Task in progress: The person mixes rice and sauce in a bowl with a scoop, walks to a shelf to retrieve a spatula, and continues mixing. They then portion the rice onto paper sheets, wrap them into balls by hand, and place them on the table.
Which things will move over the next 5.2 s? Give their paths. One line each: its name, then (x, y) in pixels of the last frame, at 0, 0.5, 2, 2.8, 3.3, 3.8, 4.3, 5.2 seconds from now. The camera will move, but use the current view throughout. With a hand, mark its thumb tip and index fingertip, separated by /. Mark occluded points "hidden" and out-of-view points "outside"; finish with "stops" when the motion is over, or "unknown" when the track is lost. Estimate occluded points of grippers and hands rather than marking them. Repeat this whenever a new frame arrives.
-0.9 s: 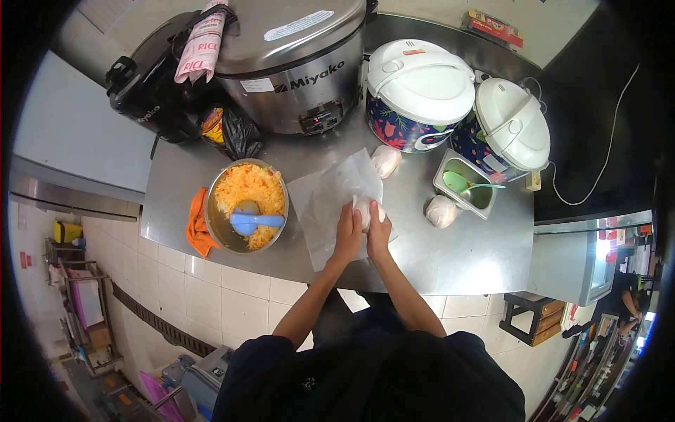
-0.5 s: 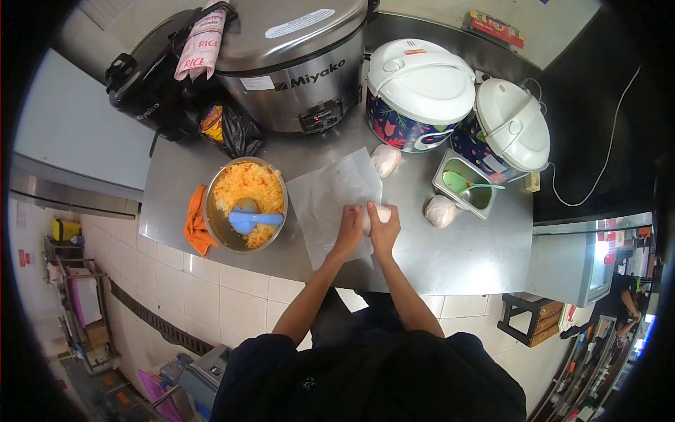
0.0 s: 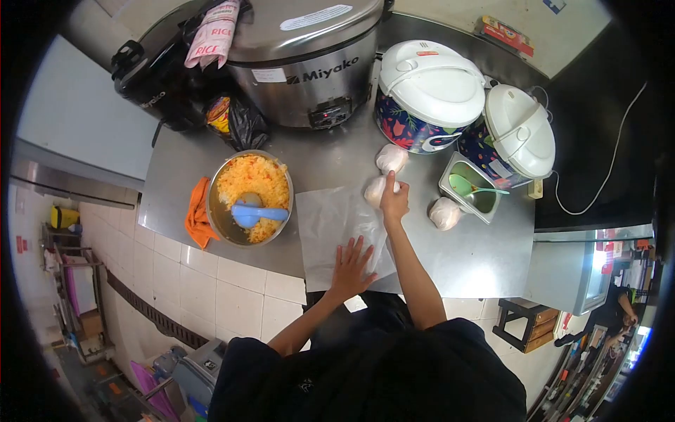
paper-wrapped rice ball: (379, 192) (417, 207) stops
blue-handled rice scoop: (254, 213) (243, 214) (248, 197) (301, 193) (375, 206) (358, 247) (327, 233) (253, 195)
white wrapping paper sheet: (340, 230) (316, 243) (316, 243) (316, 243) (337, 241) (340, 239) (334, 252) (355, 236)
left hand: (376, 274)/(371, 247) (271, 260)/(264, 252) (187, 231)/(202, 208) (287, 251)/(271, 237) (371, 285)/(377, 262) (374, 306)/(377, 282) (307, 311)/(305, 307) (352, 194)/(355, 185)
right hand: (390, 173)/(397, 184) (248, 207)/(248, 196) (252, 207)/(252, 191) (298, 204)/(295, 206) (384, 218)/(378, 220) (384, 270)/(368, 254) (357, 259)/(341, 241) (384, 259)/(385, 236)

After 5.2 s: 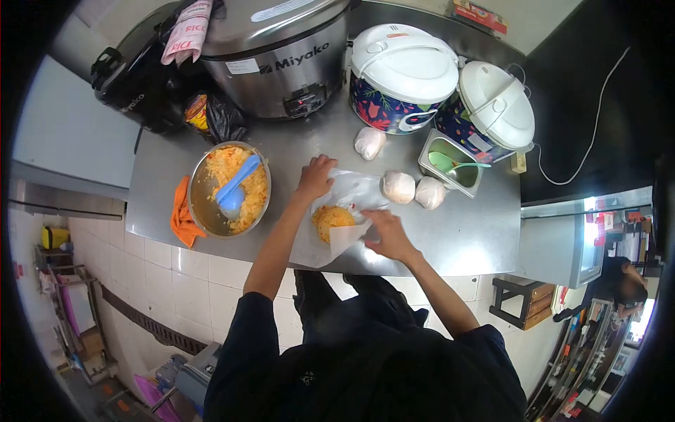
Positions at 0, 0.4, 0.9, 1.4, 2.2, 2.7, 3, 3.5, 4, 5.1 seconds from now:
white wrapping paper sheet: (337, 217) (335, 232) (331, 229) (335, 230) (335, 225) (340, 218) (342, 221) (335, 229) (338, 230) (360, 222)
left hand: (332, 178)/(334, 169) (311, 188)/(309, 178) (308, 184)/(311, 178) (314, 193)/(316, 180) (333, 180)/(330, 173) (336, 180)/(325, 173) (346, 235)/(343, 230) (332, 231)/(326, 230) (318, 236)/(319, 226) (352, 228)/(352, 216)
right hand: (369, 239)/(367, 216) (394, 251)/(391, 244) (375, 258)/(367, 247) (377, 259)/(377, 230) (374, 261)/(369, 239) (365, 266)/(360, 249) (359, 238)/(352, 229) (359, 231)/(363, 213) (360, 226)/(358, 218) (363, 202)/(345, 212)

